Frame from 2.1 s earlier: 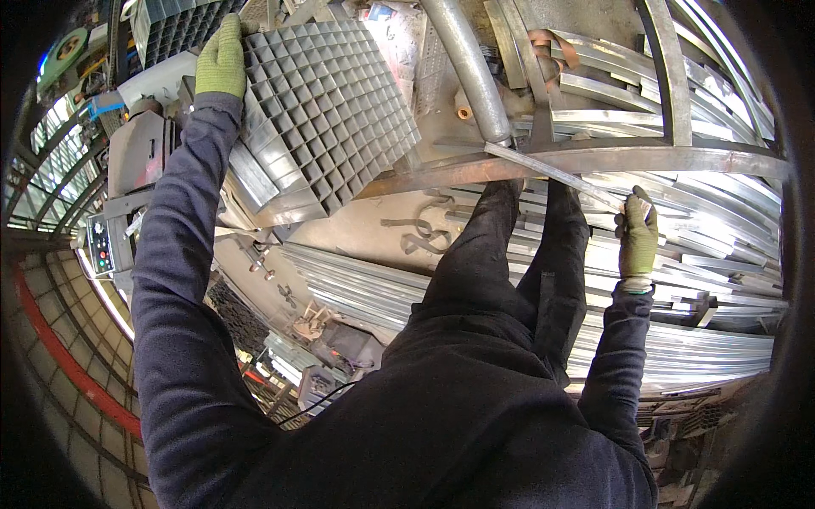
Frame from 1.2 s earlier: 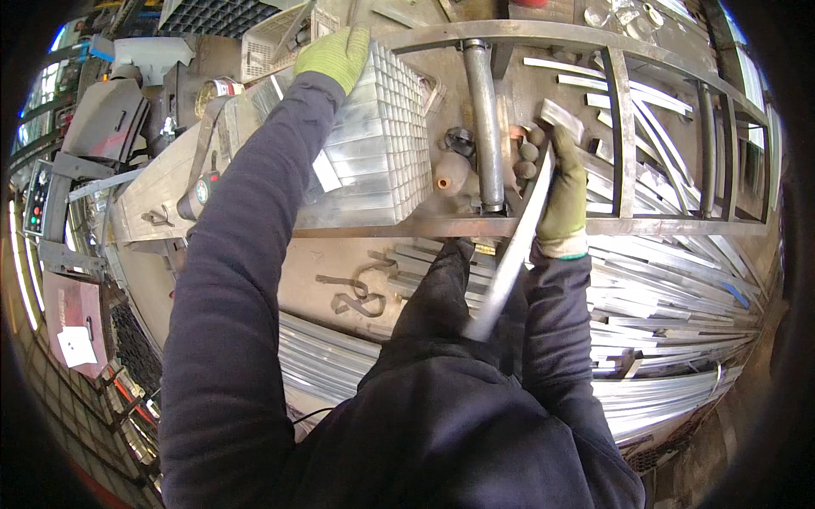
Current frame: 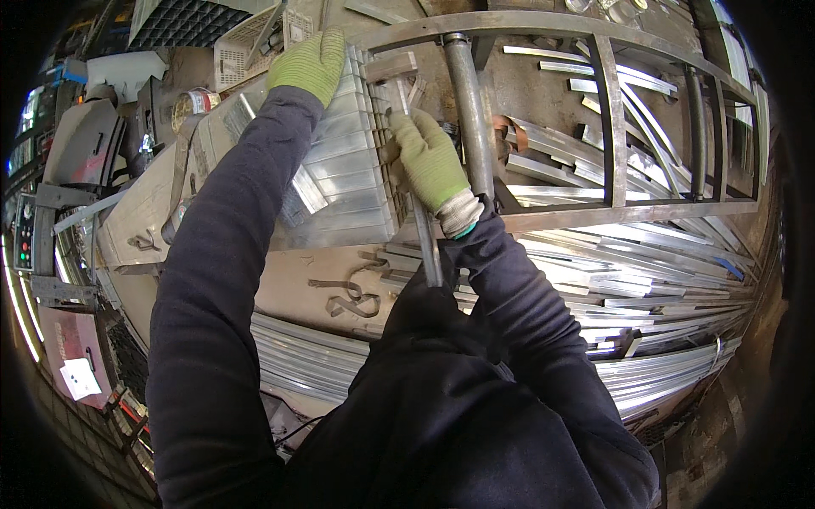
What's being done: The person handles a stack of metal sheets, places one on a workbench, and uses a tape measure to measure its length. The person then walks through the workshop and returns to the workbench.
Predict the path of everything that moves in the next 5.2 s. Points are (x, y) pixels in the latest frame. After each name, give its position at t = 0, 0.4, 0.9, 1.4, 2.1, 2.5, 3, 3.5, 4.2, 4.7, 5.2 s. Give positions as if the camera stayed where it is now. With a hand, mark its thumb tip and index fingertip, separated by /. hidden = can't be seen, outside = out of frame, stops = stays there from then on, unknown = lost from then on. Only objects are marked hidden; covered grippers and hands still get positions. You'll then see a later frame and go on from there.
metal-handled hammer: (413, 165) (421, 142) (431, 141) (433, 152) (434, 163) (430, 167) (440, 164) (428, 160) (530, 280) (528, 286) (516, 287)
left hand: (336, 30)/(327, 42) (335, 33)/(327, 44) (342, 37)/(330, 45) (342, 39)/(329, 37) (340, 33)/(331, 54) (341, 31)/(333, 53) (341, 31)/(334, 53) (341, 28)/(336, 51) (363, 14)/(361, 21) (367, 4)/(364, 22) (366, 6)/(365, 24)
right hand: (394, 121)/(394, 121) (416, 91)/(408, 104) (430, 89)/(421, 98) (427, 105)/(416, 116) (423, 121)/(414, 133) (421, 121)/(411, 133) (428, 121)/(418, 131) (415, 107)/(408, 118) (521, 254)/(517, 262) (524, 263)/(518, 274) (505, 269)/(504, 274)

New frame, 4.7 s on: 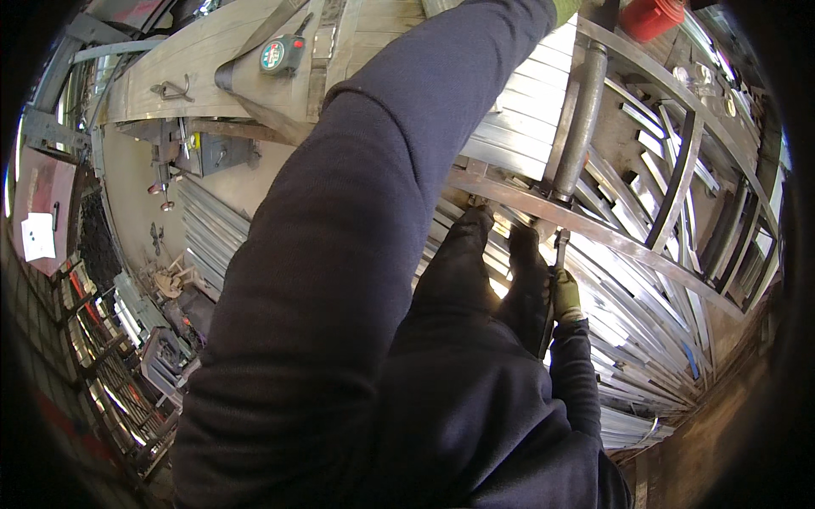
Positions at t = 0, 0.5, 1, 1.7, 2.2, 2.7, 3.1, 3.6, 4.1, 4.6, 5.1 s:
metal-handled hammer: (554, 286) (546, 282) (539, 282) (532, 122) (527, 110) (529, 113) (533, 124) (529, 124) (533, 115) (537, 115) (532, 158)
right hand: (559, 264)/(548, 272) (544, 262)/(538, 267) (532, 262)/(532, 264) (542, 97)/(539, 91) (529, 100)/(521, 97) (534, 102)/(530, 97) (535, 110)/(528, 107) (531, 106)/(524, 106) (539, 96)/(530, 93) (538, 93)/(531, 91) (534, 133)/(532, 128)

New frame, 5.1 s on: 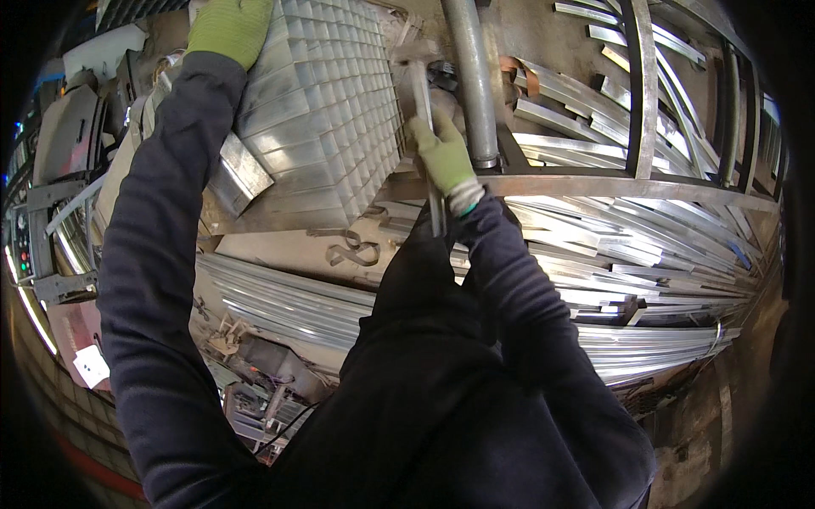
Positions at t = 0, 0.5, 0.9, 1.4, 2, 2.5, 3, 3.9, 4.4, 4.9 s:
metal-handled hammer: (428, 140) (427, 174) (432, 163) (285, 160) (257, 180) stops
short rectangular metal tube piece: (238, 172) (238, 172) (238, 172) (195, 151) (318, 193) (375, 118) (374, 114) (391, 134) (392, 90) (394, 40)
left hand: outside outside (239, 12)/outside (252, 165)/(194, 146) (310, 264)/(266, 218) (223, 111)/(200, 93) (227, 99)/(201, 83) (212, 114)/(191, 96) (205, 120)/(188, 101) (203, 124)/(187, 106)
right hand: (413, 114)/(417, 103) (415, 167)/(416, 156) (397, 184)/(402, 154) (259, 162)/(294, 126) (328, 179)/(359, 79) (376, 134)/(405, 77) (382, 121)/(411, 50) (391, 146)/(420, 89) (391, 98)/(418, 51) (395, 45)/(424, 10)

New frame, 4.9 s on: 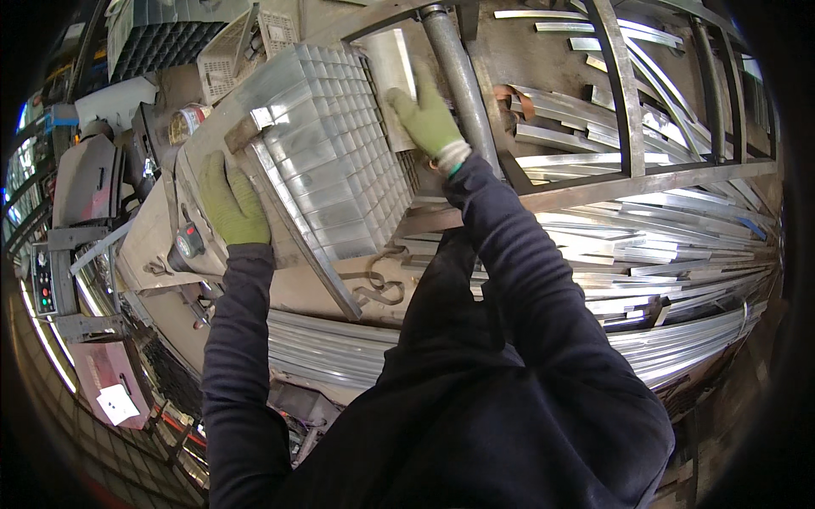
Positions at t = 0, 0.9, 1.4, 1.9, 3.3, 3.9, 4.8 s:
short rectangular metal tube piece: (393, 89) (381, 81) (406, 116) (433, 159) (457, 181) (562, 216) (542, 207)
left hand: (235, 172)/(219, 156) (235, 174)/(219, 158) (236, 173)/(221, 157) (246, 166)/(224, 148) (245, 155)/(224, 141) (255, 136)/(233, 124) (334, 213)/(293, 184)
right hand: (395, 93)/(415, 58) (389, 81)/(403, 45) (404, 118)/(416, 86) (432, 166)/(444, 133) (450, 179)/(461, 152) (557, 225)/(569, 189) (534, 222)/(550, 201)

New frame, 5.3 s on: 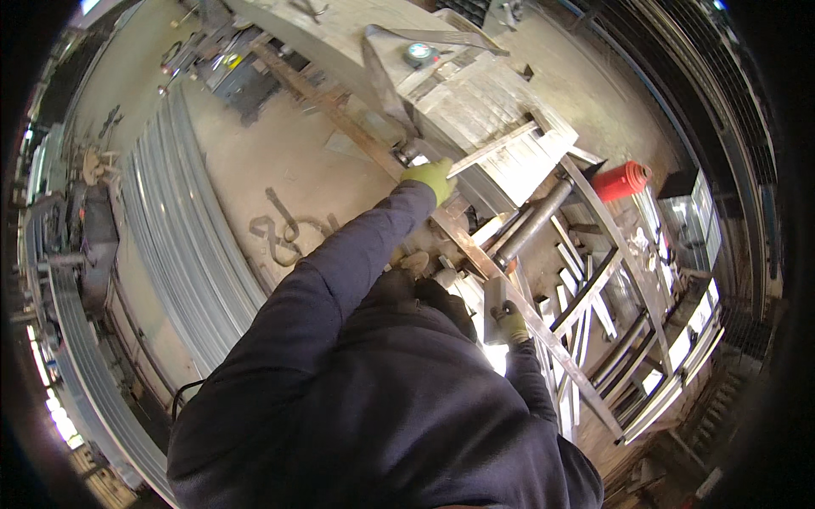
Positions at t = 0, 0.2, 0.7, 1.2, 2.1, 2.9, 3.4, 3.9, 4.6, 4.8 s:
metal-handled hammer: (490, 149) (482, 162) (356, 218) (245, 261) (232, 42) (265, 5) outside stops
short rectangular metal tube piece: (494, 309) (488, 295) (439, 263) (325, 169) hidden hidden hidden hidden hidden hidden
green and red tape measure: (420, 55) (420, 55) (420, 55) (420, 55) (438, 57) (426, 36) outside outside outside outside
left hand: (454, 179)/(443, 169) (452, 195)/(440, 188) (329, 261)/(324, 260) (251, 282)/(251, 293) (226, 77)/(224, 78) (246, 20)/(250, 16) outside outside unknown
right hand: (492, 309)/(502, 305) (489, 294)/(497, 287) (424, 264)/(427, 255) (329, 175)/(329, 175) (439, 54)/(470, 54) (435, 38)/(456, 31) outside outside stops

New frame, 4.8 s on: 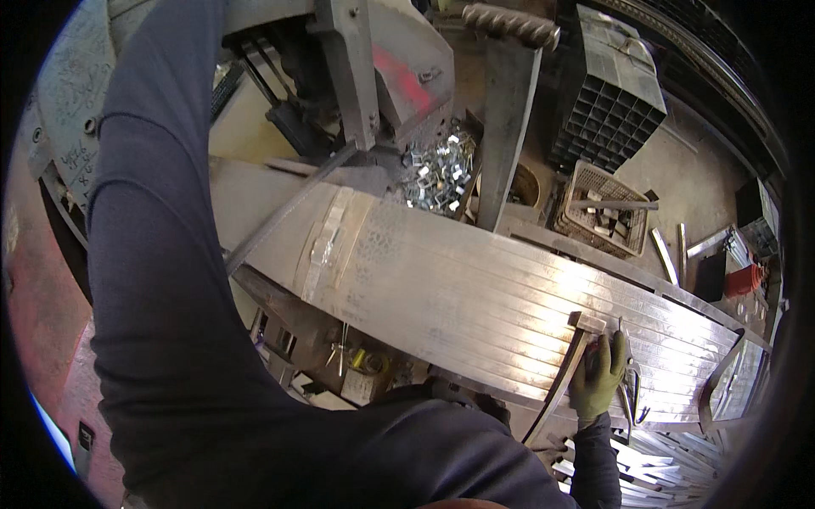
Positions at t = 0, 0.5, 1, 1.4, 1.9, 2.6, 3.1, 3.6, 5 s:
metal-handled hammer: (562, 375) (562, 375) (562, 375) (562, 375) (562, 375) (562, 375) (562, 375) (562, 375) (532, 405)
green and red tape measure: (601, 352) (601, 354) (602, 354) (602, 353) (601, 351) (571, 394) (544, 431) (553, 437) hidden
large metal snips: (630, 383) (630, 383) (630, 383) (630, 383) (630, 383) (630, 383) (630, 383) (630, 383) (530, 440)
left hand: outside outside outside outside outside (576, 414)/(588, 367) (550, 438)/(560, 409) (557, 445)/(568, 416) (517, 467)/(515, 450)
right hand: (592, 356)/(608, 333) (589, 358)/(607, 335) (590, 357)/(608, 334) (591, 355)/(608, 333) (593, 353)/(607, 332) (552, 415)/(603, 376) (524, 461)/(570, 425) (531, 464)/(569, 431) (508, 457)/(509, 451)

